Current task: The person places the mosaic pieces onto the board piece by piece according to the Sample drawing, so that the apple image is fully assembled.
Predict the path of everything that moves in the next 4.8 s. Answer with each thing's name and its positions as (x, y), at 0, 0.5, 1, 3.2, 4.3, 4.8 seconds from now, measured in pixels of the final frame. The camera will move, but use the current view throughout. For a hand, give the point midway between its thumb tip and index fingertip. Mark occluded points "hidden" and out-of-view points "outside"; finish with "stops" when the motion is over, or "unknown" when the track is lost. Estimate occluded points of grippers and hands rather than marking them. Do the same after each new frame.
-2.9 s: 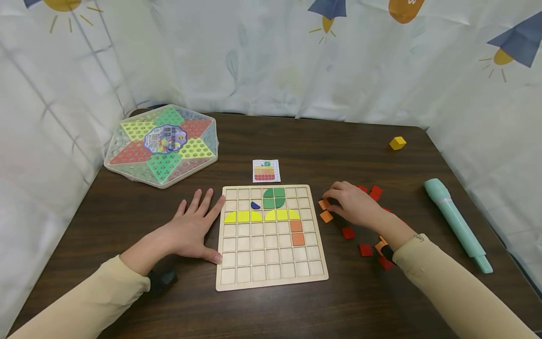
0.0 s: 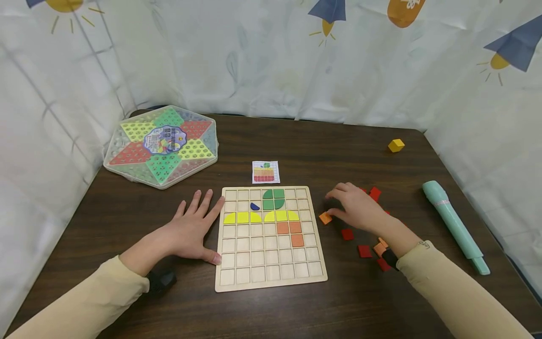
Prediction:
orange square tile: (349, 201) (349, 201) (340, 204) (284, 240) stops
right hand: (320, 209) (343, 206) (336, 211) (277, 246) (321, 221) (314, 221)

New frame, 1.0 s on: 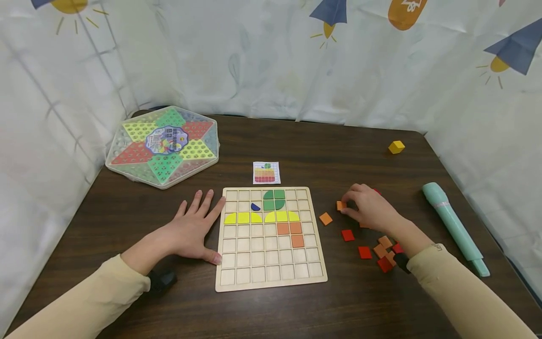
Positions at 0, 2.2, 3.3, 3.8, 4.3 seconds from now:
orange square tile: (340, 205) (284, 241) stops
orange square tile: (325, 218) (325, 218) (325, 219) (319, 217) (282, 225)
right hand: (336, 212) (277, 246) (321, 222) (314, 222) (276, 230)

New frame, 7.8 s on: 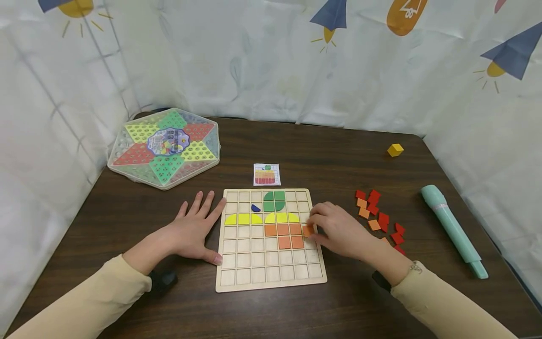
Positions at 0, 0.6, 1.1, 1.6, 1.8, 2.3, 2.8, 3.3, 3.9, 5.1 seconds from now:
orange square tile: (308, 231) (272, 241) stops
orange square tile: (364, 213) (364, 213) (364, 213) (364, 213) (364, 213) (363, 211) (360, 214) (353, 215) (283, 225) (257, 230)
right hand: (302, 236) (264, 246) (263, 246) (271, 241) (302, 223) (356, 216) (357, 221) (349, 221) (277, 229) (252, 236)

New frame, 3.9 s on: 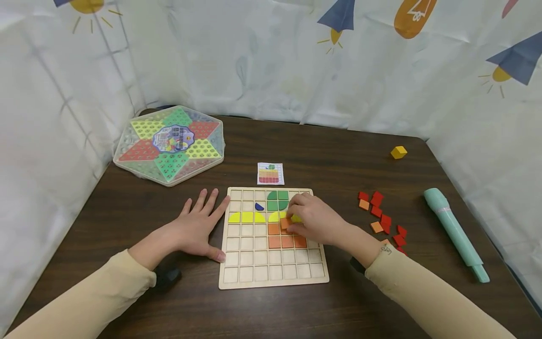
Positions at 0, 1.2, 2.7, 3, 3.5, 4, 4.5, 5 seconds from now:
orange square tile: (286, 224) (261, 229) stops
orange square tile: (364, 204) (364, 204) (363, 206) (363, 208) (327, 213) (265, 240) (262, 241) (261, 243)
right hand: (280, 228) (255, 235) (360, 212) (359, 214) (323, 220) (261, 244) (257, 245) (265, 239)

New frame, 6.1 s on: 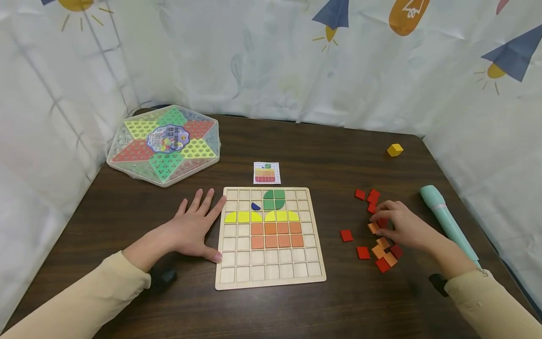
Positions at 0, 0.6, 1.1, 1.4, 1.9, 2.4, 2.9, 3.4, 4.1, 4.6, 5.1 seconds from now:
orange square tile: (373, 227) (368, 226) (293, 221) (253, 228) (244, 229) stops
orange square tile: (383, 243) (383, 243) (383, 243) (383, 243) (383, 243) (383, 243) (383, 243) (383, 243) (379, 239) (373, 233) (310, 226)
right hand: (368, 232) (362, 232) (288, 225) (247, 231) (238, 233) (239, 232) (272, 225) (361, 229) (377, 244) (370, 239) (306, 231)

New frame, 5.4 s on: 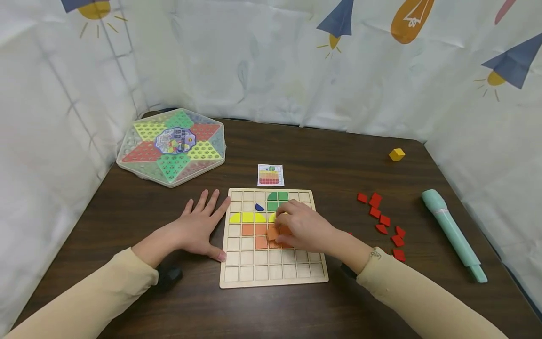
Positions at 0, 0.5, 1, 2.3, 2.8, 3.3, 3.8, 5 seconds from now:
orange square tile: (273, 234) (249, 242) (247, 242) (247, 242) (247, 242) (247, 242) (247, 242) hidden
orange square tile: (379, 254) (379, 254) (379, 254) (377, 253) (375, 251) (375, 249) (373, 244) (248, 231)
right hand: (268, 237) (245, 245) (243, 248) (374, 255) (371, 253) (370, 254) (371, 250) (244, 234)

